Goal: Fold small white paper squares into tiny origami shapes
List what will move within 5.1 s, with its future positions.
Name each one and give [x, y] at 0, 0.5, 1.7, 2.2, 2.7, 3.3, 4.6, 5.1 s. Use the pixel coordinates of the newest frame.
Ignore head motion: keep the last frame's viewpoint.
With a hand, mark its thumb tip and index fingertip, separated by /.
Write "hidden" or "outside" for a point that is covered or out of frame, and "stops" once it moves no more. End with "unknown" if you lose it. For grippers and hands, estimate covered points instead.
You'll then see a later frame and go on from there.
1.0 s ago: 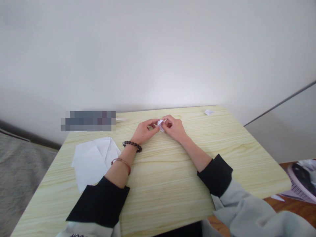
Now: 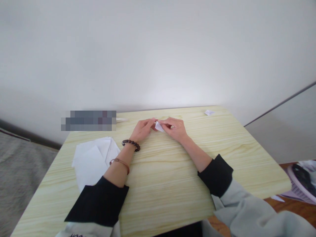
left hand: [156, 119]/[159, 124] [158, 121]/[158, 128] [156, 120]/[156, 120] [156, 121]/[156, 121] [157, 121]/[156, 122] [158, 122]/[157, 124] [160, 124]/[157, 125] [161, 126]/[159, 125]

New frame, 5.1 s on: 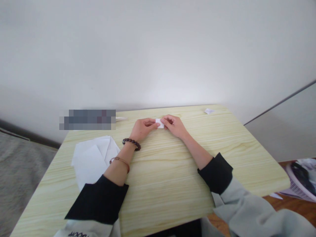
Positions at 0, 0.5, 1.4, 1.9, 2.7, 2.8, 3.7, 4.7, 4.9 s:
left hand: [161, 124]/[159, 124] [161, 125]/[158, 124] [161, 125]/[158, 124] [160, 125]/[157, 124] [161, 123]/[159, 124] [161, 125]/[160, 124] [159, 122]/[157, 129] [156, 119]/[156, 124] [157, 120]/[156, 124]

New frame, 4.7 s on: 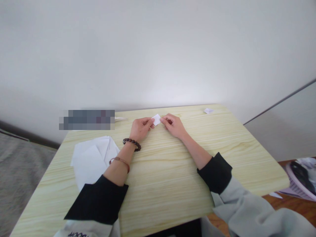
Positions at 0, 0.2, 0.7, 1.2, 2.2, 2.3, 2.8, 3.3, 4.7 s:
small folded white origami paper: [157, 120] [157, 121] [155, 125] [156, 121] [159, 121] [159, 121] [158, 124] [157, 124] [157, 126]
left hand: [155, 119]/[156, 124] [156, 120]/[156, 124] [156, 119]/[156, 122] [155, 120]/[156, 125] [158, 125]/[158, 120] [158, 125]/[158, 121] [154, 125]/[155, 124] stops

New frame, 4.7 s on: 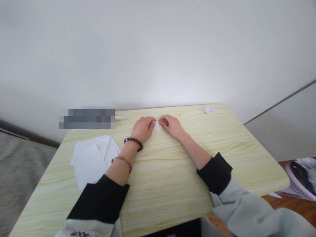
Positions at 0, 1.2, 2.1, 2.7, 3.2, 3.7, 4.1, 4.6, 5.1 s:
right hand: [160, 123]/[159, 122] [166, 123]/[159, 127] [168, 123]/[162, 128] [159, 124]/[159, 123] [159, 123]/[160, 121] [159, 124]/[160, 127] [159, 123]/[162, 127] stops

